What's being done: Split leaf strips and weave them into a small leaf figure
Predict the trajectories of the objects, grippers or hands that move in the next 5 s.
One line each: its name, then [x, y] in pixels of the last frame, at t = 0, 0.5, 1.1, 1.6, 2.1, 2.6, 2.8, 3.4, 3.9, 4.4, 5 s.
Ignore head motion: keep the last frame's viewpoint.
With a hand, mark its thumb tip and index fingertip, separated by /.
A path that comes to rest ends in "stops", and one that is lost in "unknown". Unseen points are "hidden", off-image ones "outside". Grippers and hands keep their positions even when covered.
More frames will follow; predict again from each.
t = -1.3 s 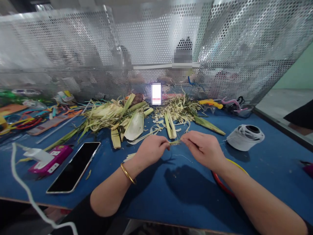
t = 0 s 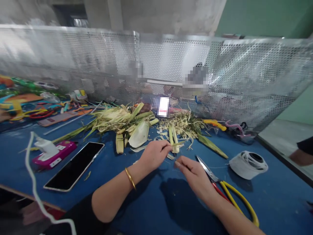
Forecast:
bundle of pale green leaf strips: [174, 148] [176, 153] [175, 146] [186, 158] [188, 182] [176, 155] [188, 185] [178, 170] [157, 175] [160, 177] [160, 180]
thin white thread: [176, 159] [177, 163] [176, 169] [176, 169] [176, 169] [176, 169] [186, 169] [218, 168] stops
left hand: [171, 147]/[171, 155] [172, 153]/[171, 157] [172, 148]/[172, 153] [183, 158]/[181, 163] [181, 179]/[181, 185] [172, 157]/[172, 162] [183, 184]/[181, 190] [173, 170]/[172, 176] [178, 154]/[175, 158] [175, 155]/[176, 156] [177, 156]/[176, 158]
right hand: [175, 163]/[177, 172] [179, 169]/[180, 181] [182, 155]/[182, 165] [187, 152]/[189, 158] [186, 156]/[190, 166] [179, 158]/[178, 166] [183, 162]/[189, 172] [177, 162]/[180, 171] [185, 151]/[184, 157] [176, 159]/[178, 160] [178, 159]/[181, 166]

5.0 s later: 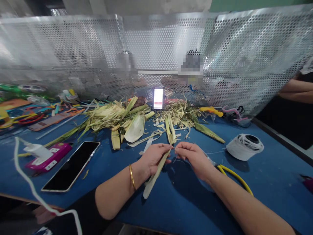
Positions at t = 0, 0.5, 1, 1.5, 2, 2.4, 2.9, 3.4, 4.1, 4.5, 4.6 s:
bundle of pale green leaf strips: [157, 171] [158, 174] [160, 172] [160, 173] [158, 175] [160, 178] [163, 181] [164, 183] stops
left hand: [174, 146]/[173, 149] [172, 153]/[173, 151] [172, 150]/[172, 152] [169, 150]/[169, 151] [168, 151]/[170, 153] [171, 151]/[170, 152] [172, 150]/[172, 152] [172, 156]/[174, 160] [175, 155]/[174, 158] stops
right hand: [174, 149]/[178, 155] [175, 151]/[178, 153] [180, 152]/[177, 148] [177, 151]/[181, 158] [175, 152]/[178, 159] [176, 155]/[177, 161] [175, 156]/[177, 162] [175, 149]/[176, 153] [177, 146]/[176, 146] [173, 158]/[175, 160] [174, 157]/[175, 160]

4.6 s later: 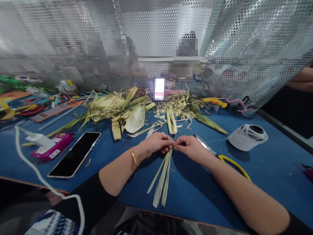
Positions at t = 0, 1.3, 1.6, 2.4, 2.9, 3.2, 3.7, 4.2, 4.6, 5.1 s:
bundle of pale green leaf strips: [164, 172] [163, 168] [164, 168] [157, 166] [158, 163] [156, 160] [159, 157] [160, 155] [164, 153] [163, 153]
left hand: [176, 143]/[174, 147] [174, 144]/[172, 144] [174, 143]/[172, 143] [177, 146]/[175, 147] [178, 145]/[175, 144] [177, 142]/[174, 141] [178, 140]/[173, 138] [172, 138]/[174, 139] stops
right hand: [174, 147]/[175, 150] [198, 117]/[191, 112] [177, 142]/[174, 138] [175, 143]/[173, 144] [178, 141]/[174, 134] [175, 143]/[173, 135] [177, 141]/[175, 134] [174, 139]/[174, 135] [174, 138]/[172, 138] [173, 139]/[174, 140]

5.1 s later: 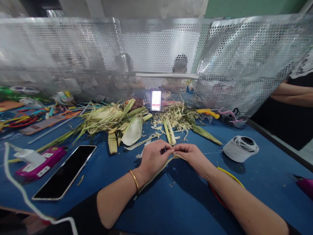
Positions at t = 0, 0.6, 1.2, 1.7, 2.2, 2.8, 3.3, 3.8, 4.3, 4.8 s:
bundle of pale green leaf strips: [161, 168] [162, 164] [160, 167] [159, 170] [158, 171] [158, 172] [156, 175] [156, 177] [155, 176] [155, 174]
left hand: [172, 150]/[172, 152] [170, 151]/[169, 155] [175, 148]/[171, 151] [177, 152]/[173, 155] [177, 155]/[173, 159] [175, 152]/[173, 156] [174, 157]/[172, 162] [176, 162]/[175, 167] [175, 156]/[174, 160] [173, 155]/[172, 154]
right hand: [171, 153]/[172, 153] [178, 145]/[180, 149] [175, 147]/[179, 151] [178, 150]/[180, 154] [177, 150]/[180, 154] [174, 150]/[178, 153] [174, 151]/[177, 156] [173, 150]/[177, 158] [172, 161]/[174, 162] [174, 157]/[176, 162]

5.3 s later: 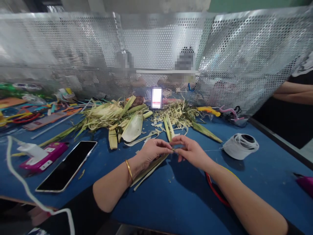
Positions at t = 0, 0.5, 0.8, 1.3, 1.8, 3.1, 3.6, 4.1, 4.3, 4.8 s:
bundle of pale green leaf strips: [153, 168] [154, 169] [156, 169] [157, 169] [158, 169] [154, 172] [161, 172] [151, 165] [149, 164] [156, 134]
red and yellow handled scissors: [213, 183] [213, 183] [213, 183] [213, 183] [213, 183] [213, 183] [213, 183] [213, 183] [213, 183] [211, 167]
left hand: [175, 152]/[170, 151] [168, 149]/[170, 148] [167, 148]/[170, 149] [169, 146]/[171, 149] [171, 147]/[172, 150] [166, 144]/[164, 146] [173, 146]/[170, 145] [171, 142]/[170, 144] [171, 142]/[166, 146] [165, 136]/[163, 141]
right hand: [174, 151]/[172, 143] [171, 153]/[170, 146] [171, 150]/[170, 147] [170, 148]/[169, 148] [171, 149]/[172, 151] [170, 146]/[174, 152] [171, 145]/[173, 149] [172, 146]/[172, 148] [168, 153]/[168, 157] [228, 186]/[215, 164]

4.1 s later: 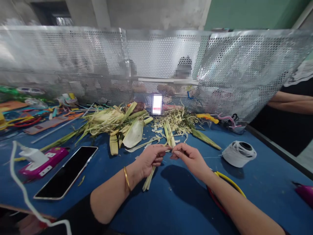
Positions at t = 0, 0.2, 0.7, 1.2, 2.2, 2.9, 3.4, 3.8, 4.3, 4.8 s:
bundle of pale green leaf strips: [153, 171] [151, 170] [158, 140] [155, 139] [156, 142] [147, 160] [149, 161] [144, 154] [132, 147] [145, 150]
red and yellow handled scissors: [218, 178] [218, 178] [212, 174] [199, 182] [180, 174] [182, 177] stops
thin white thread: [213, 157] [211, 157] [209, 158] [207, 159] [205, 159] [207, 157] [207, 157] hidden hidden hidden
left hand: [172, 149]/[171, 150] [172, 148]/[167, 152] [166, 143]/[164, 147] [163, 139]/[155, 148] [160, 143]/[157, 151] [163, 141]/[156, 144] [165, 141]/[157, 145] [145, 127]/[149, 133] [130, 123]/[133, 124] [145, 127]/[148, 127]
right hand: [173, 152]/[174, 155] [169, 159]/[169, 163] [230, 194]/[215, 171] [206, 188]/[188, 173] [190, 162]/[165, 174] [191, 183]/[183, 175] [159, 148]/[164, 152] [177, 117]/[177, 116] [155, 143]/[150, 141] [157, 134]/[155, 136]

